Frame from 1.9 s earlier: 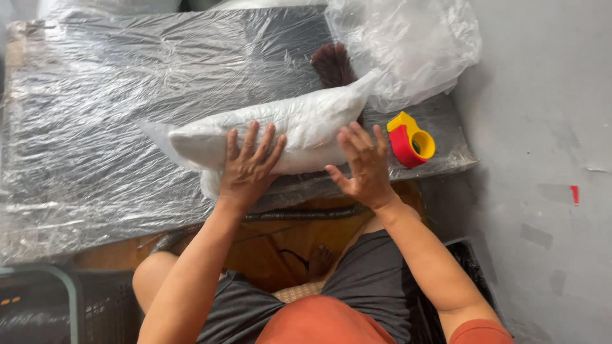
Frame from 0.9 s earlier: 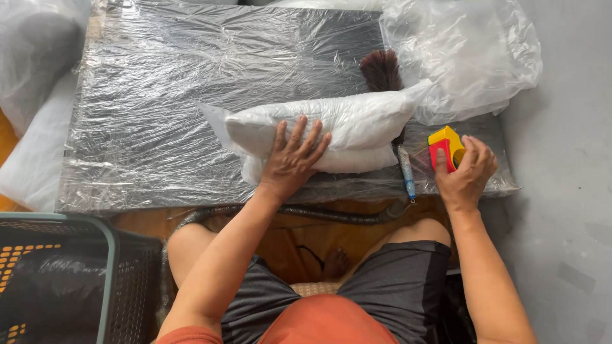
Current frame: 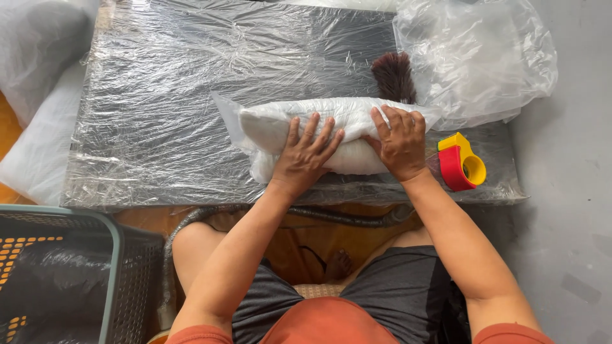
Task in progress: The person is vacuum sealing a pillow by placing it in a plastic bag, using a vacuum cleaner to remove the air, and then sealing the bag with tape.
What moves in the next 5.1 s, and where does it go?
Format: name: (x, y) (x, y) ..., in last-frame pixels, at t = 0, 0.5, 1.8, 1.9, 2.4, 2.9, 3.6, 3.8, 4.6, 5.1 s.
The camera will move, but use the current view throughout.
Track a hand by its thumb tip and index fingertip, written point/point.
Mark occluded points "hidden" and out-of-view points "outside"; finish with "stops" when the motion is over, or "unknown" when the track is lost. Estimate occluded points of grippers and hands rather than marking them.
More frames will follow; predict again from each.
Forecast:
red and yellow tape dispenser: (460, 162) (460, 162) (460, 162) (460, 162) (458, 153) (506, 139) (375, 117) (346, 119) (346, 125) (350, 125)
left hand: (325, 167)/(342, 132) (329, 161)/(342, 133) (332, 162)/(348, 138) (332, 161)/(347, 138) (328, 159)/(345, 139) (325, 153)/(348, 135) (327, 160)/(345, 138) (330, 165)/(344, 139) stops
right hand: (360, 135)/(372, 108) (348, 173)/(368, 123) (361, 165)/(383, 120) (399, 149)/(429, 118) (446, 166)/(463, 166) (524, 142)/(516, 141) (397, 99)/(394, 109) (361, 102)/(363, 114) stops

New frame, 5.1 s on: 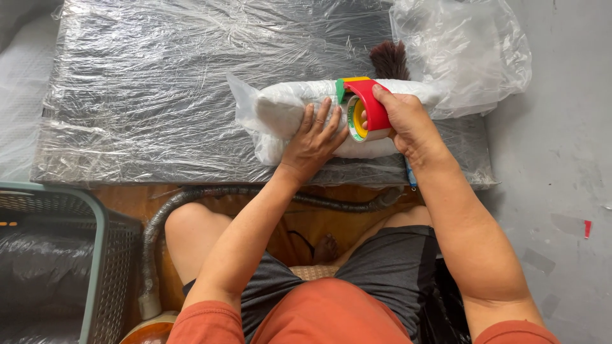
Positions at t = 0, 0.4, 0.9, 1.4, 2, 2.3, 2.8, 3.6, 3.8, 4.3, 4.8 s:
red and yellow tape dispenser: (364, 108) (368, 108) (364, 111) (362, 126) (362, 209) (359, 207) (357, 202) (354, 197) (354, 197) (352, 191) (349, 194)
left hand: (331, 150)/(347, 122) (329, 153)/(343, 115) (329, 152)/(336, 105) (329, 153)/(335, 100) (331, 152)/(351, 105) (342, 148)/(353, 120) (345, 170)/(354, 123) (344, 166)/(353, 123) (345, 165)/(353, 123) (353, 159)/(353, 126) (354, 162)/(351, 125)
right hand: (377, 85)/(374, 97) (385, 85)/(379, 97) (368, 101)/(364, 112) (368, 121)/(362, 130) (360, 211)/(355, 219) (360, 209)/(355, 216) (354, 203)/(349, 211) (357, 191)/(351, 200) (356, 189)/(350, 198) (350, 187)/(345, 197) (348, 188)/(342, 198)

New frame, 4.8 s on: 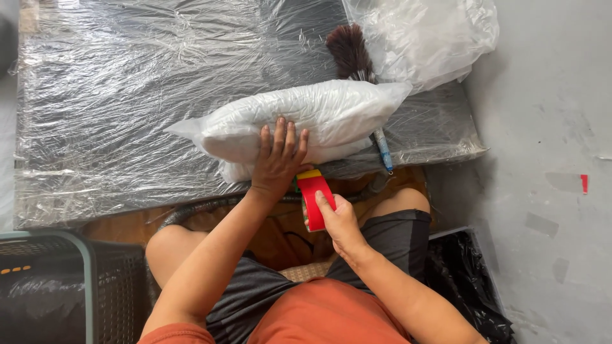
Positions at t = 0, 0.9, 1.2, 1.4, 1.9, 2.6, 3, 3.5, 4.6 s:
red and yellow tape dispenser: (316, 199) (315, 199) (317, 200) (319, 200) (322, 201) (317, 196) (317, 197) (317, 197) (406, 168)
left hand: (317, 165)/(304, 128) (315, 167)/(303, 133) (309, 166)/(302, 129) (307, 169)/(304, 120) (314, 168)/(305, 116) (311, 165)/(307, 118) (314, 160)/(309, 123) (310, 164)/(308, 121) (311, 167)/(302, 109)
right hand: (317, 191)/(316, 202) (316, 188)/(314, 201) (316, 188)/(317, 201) (317, 189)/(318, 201) (317, 194)/(318, 205) (318, 185)/(316, 199) (315, 187)/(314, 199) (314, 183)/(312, 197) (402, 169)/(409, 177)

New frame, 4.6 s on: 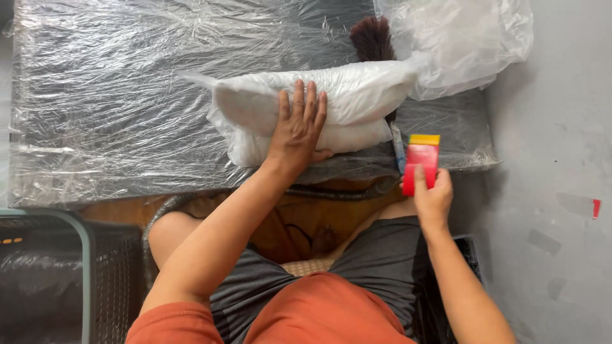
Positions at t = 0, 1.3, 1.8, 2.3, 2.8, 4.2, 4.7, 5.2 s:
white pillow in plastic bag: (311, 111) (311, 102) (308, 125) (305, 119) (305, 119) (300, 125) (295, 123) (294, 116)
red and yellow tape dispenser: (421, 164) (453, 131) stops
left hand: (325, 155)/(323, 92) (316, 148)/(316, 85) (309, 166)/(309, 100) (301, 164)/(303, 94) (303, 161)/(298, 92) unknown
right hand: (418, 164)/(424, 174) (311, 81)/(312, 66) (314, 100)/(318, 86) (304, 149)/(308, 80) (311, 156)/(310, 82) (279, 125)/(319, 111) (280, 138)/(301, 91) (282, 137)/(312, 86)

